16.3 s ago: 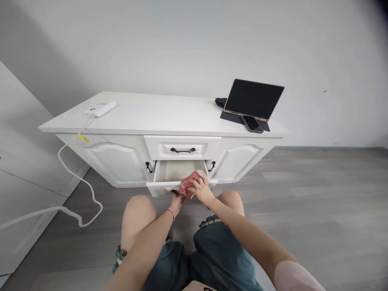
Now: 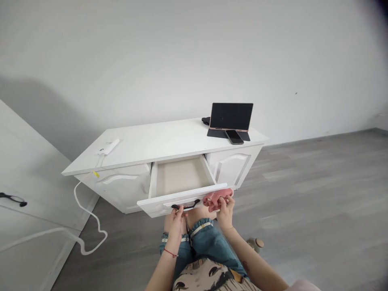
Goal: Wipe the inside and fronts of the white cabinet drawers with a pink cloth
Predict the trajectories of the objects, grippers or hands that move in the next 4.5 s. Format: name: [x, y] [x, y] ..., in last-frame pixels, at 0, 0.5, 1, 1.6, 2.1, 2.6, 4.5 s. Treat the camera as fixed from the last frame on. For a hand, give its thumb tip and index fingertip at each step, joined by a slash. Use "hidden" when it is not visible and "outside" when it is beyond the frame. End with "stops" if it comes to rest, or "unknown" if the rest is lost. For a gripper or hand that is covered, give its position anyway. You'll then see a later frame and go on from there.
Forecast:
pink cloth: [216, 199] [190, 205] [162, 212] [168, 221] [203, 207] [220, 191] [202, 215]
white drawer with black handle: [184, 199] [183, 199] [184, 197] [184, 197] [182, 196] [183, 197] [179, 167]
left hand: [183, 205]/[182, 207] [181, 208]/[180, 208] [164, 224]/[167, 223] [160, 221]/[157, 223] [185, 203]/[182, 206] [185, 204]/[182, 204] [179, 169]/[177, 171]

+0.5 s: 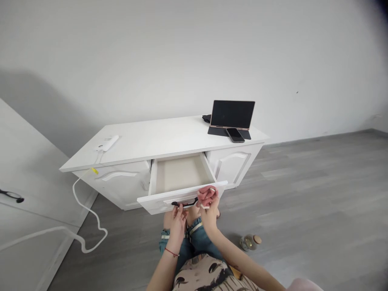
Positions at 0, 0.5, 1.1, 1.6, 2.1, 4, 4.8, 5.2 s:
pink cloth: [191, 203] [162, 210] [168, 218] [203, 204] [220, 189] [202, 213] [198, 215] [199, 216]
white drawer with black handle: [183, 196] [184, 194] [184, 194] [183, 193] [183, 194] [179, 164] stops
left hand: [182, 205]/[180, 205] [164, 222]/[168, 220] [160, 219]/[157, 220] [186, 200]/[183, 204] [185, 201]/[183, 202] [180, 167]/[177, 168] [192, 211]/[193, 210] [188, 214]/[189, 211]

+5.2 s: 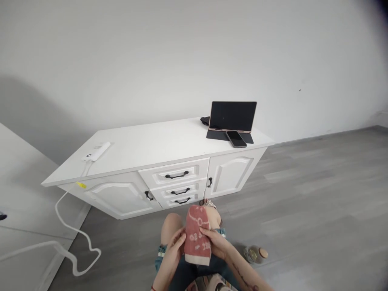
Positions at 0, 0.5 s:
pink cloth: [198, 234] [222, 219]
left hand: [186, 233]/[186, 228] [180, 196]/[177, 194]
right hand: [199, 228]/[196, 228] [226, 218]/[222, 218]

